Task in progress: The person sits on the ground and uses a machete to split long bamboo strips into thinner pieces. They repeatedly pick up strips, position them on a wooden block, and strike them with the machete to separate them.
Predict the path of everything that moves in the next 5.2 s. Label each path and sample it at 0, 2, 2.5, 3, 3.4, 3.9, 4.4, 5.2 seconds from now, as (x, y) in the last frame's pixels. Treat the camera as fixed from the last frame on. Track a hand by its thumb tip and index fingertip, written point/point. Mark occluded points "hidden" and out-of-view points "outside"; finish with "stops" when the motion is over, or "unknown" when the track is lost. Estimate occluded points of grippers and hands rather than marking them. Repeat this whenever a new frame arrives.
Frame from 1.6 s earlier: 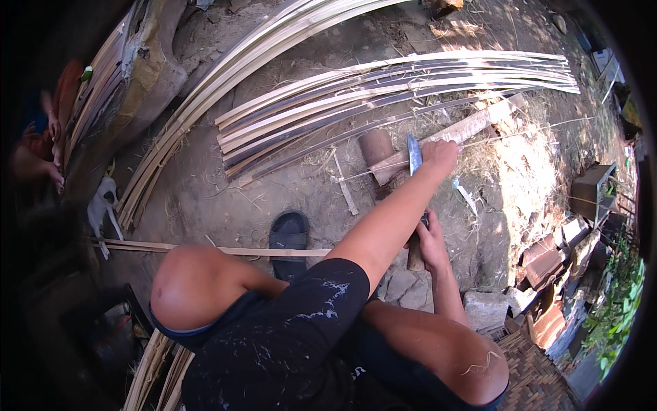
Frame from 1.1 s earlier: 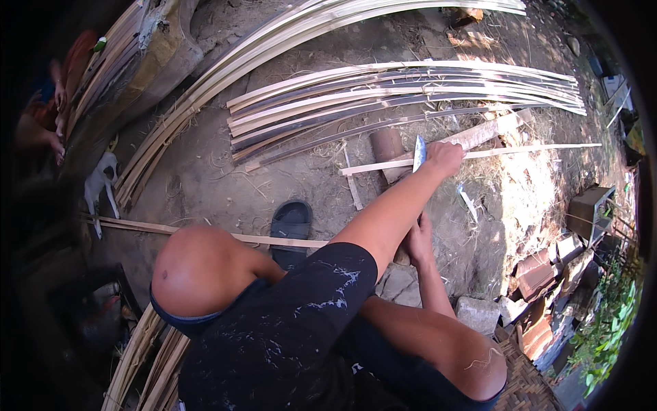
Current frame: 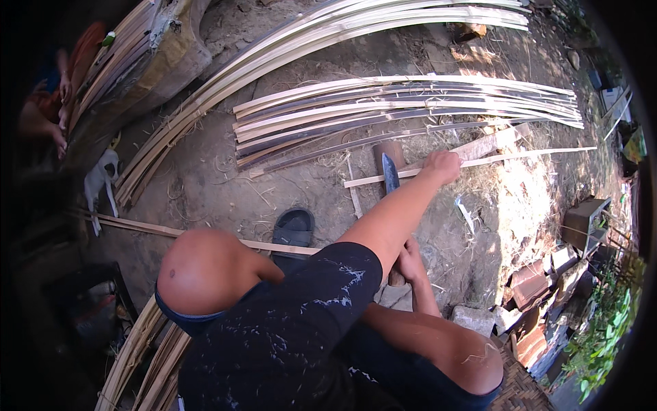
machete with black-wrapped handle: (392, 185) (444, 208) (428, 199) (439, 192) (409, 195) (484, 209) (423, 197) (403, 196)
long thin bamboo strip: (474, 162) (457, 164) (425, 169) (399, 166) (379, 172) (365, 183) (355, 177) (349, 183)
left hand: (457, 164)/(451, 167) (281, 195)/(274, 207) (282, 199)/(274, 211) (271, 201)/(264, 213) (298, 207)/(290, 205) (232, 231)/(221, 230) (297, 202)/(286, 215) (294, 198)/(287, 210)
right hand: (388, 239)/(388, 231) (448, 215)/(451, 214) (433, 216)/(440, 208) (425, 213)/(432, 207) (410, 221)/(417, 214) (472, 215)/(475, 213) (408, 226)/(417, 215) (419, 217)/(426, 210)

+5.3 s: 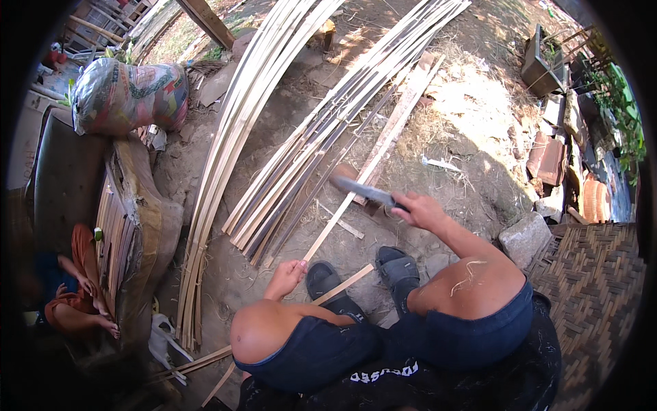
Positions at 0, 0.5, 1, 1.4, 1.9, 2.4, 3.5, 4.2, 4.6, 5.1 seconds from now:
machete with black-wrapped handle: (377, 195) (414, 164) (376, 205) (383, 194) (402, 177) (403, 181) (366, 226) (371, 219) (385, 200) (410, 166)
long thin bamboo strip: (332, 223) (329, 241) (320, 243) (316, 244) (316, 254) (304, 266) (310, 248) (315, 252) stops
left hand: (306, 262)/(308, 274) (301, 272)/(302, 284) (310, 252)/(311, 264) (311, 251)/(310, 263) (313, 256)/(315, 268) (301, 268)/(303, 279) (324, 239)/(318, 242) (322, 247)/(319, 256) stops
right hand: (404, 201)/(406, 190) (418, 181)/(421, 172) (399, 218)/(399, 202) (396, 213)/(397, 202) (409, 194)/(412, 183) (409, 203)/(412, 191) (393, 227)/(393, 213) (395, 219)/(397, 208) (392, 224)/(395, 211) (415, 182)/(420, 175)

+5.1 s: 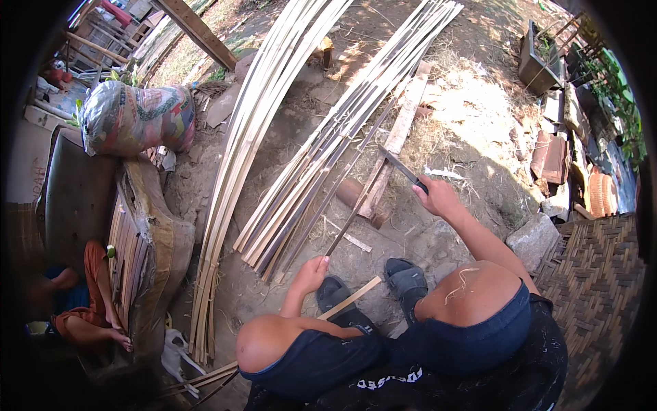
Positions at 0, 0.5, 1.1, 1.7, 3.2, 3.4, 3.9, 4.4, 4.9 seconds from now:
machete with black-wrapped handle: (409, 175) (373, 233) (393, 198) (393, 191) (417, 189) (411, 187) (391, 180) (404, 202) (404, 202)
long thin bamboo strip: (322, 262) (314, 261) (312, 268) (302, 278) (253, 321) (248, 325) hidden hidden hidden
small bunch of bamboo strips: (229, 368) (229, 368) (229, 368) (229, 368) (229, 368) (229, 368) (239, 380) (226, 383) (253, 343)
left hand: (326, 258)/(325, 268) (329, 247)/(324, 255) (323, 249)/(325, 267) (323, 248)/(325, 267) (259, 329)/(269, 355) (250, 314)/(253, 345) (265, 335)/(266, 347) (236, 343)/(242, 345) (305, 265)/(332, 255)
right hand: (414, 190)/(419, 183) (395, 235)/(396, 223) (398, 223)/(401, 212) (416, 197)/(417, 187) (428, 193)/(428, 181) (432, 197)/(430, 184) (434, 195)/(431, 185) (421, 164)/(415, 153) (331, 275)/(292, 262)

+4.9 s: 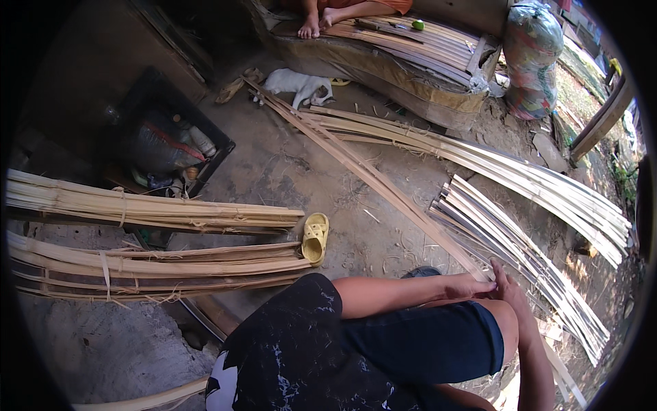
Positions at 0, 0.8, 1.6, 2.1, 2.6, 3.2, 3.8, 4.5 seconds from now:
small bunch of bamboo strips: (431, 228) (484, 266) (496, 263) (586, 285) (559, 310) (584, 345) (586, 329) (590, 330)
left hand: (495, 277)/(492, 295) (404, 227)/(402, 212) (410, 231)/(413, 218) (475, 228)/(472, 216) (468, 290)/(513, 242) (453, 270)/(451, 258) (450, 255)/(448, 239) (440, 251)/(438, 237)
right hand: (487, 301)/(498, 266) (568, 349)/(579, 340) (530, 348)/(540, 339) (531, 318)/(527, 316) (602, 325)/(596, 317) unknown

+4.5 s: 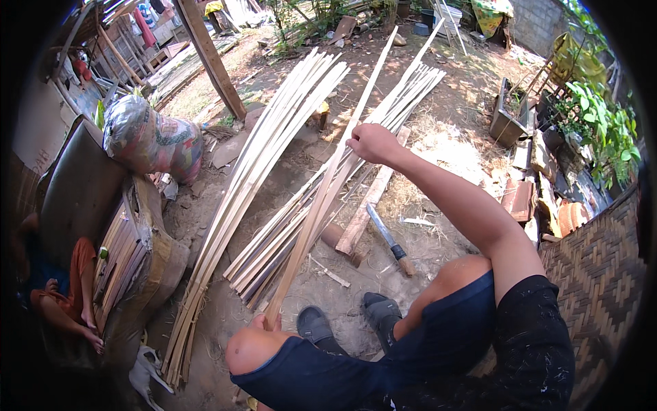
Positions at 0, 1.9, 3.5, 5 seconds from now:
small bunch of bamboo strips: (328, 185) (330, 246) (332, 206) (295, 256)
left hand: (276, 317)/(263, 318) (297, 293)/(303, 306) (258, 338)/(243, 331) (188, 335)/(203, 318)
right hand: (347, 142)/(355, 141) (336, 248)/(332, 244) (335, 205)/(343, 195) (298, 274)/(292, 269)

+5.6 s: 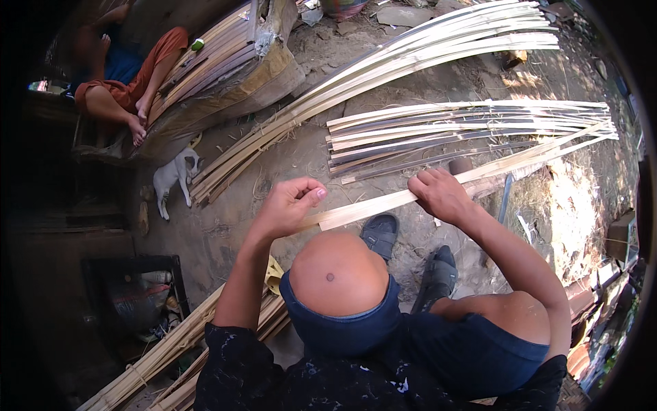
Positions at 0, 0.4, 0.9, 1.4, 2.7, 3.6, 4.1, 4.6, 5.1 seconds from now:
small bunch of bamboo strips: (462, 178) (461, 176) (464, 179) (486, 178) (510, 164) (491, 152) (495, 159) (485, 162) (495, 171)
left hand: (321, 194)/(321, 191) (300, 195)/(301, 194) (306, 188)/(300, 190) (372, 185)/(361, 175) (347, 217)/(332, 208) (273, 243)/(265, 236) (276, 241)/(268, 235) (296, 233)/(289, 229) (301, 233)/(294, 229)
right hand: (417, 195)/(418, 190) (417, 192)/(419, 188) (421, 193)/(421, 190) (417, 198)/(418, 193) (393, 192)/(401, 165) (518, 140)/(504, 135) (515, 141)/(504, 141) (519, 153)/(505, 156) (525, 153)/(516, 154)

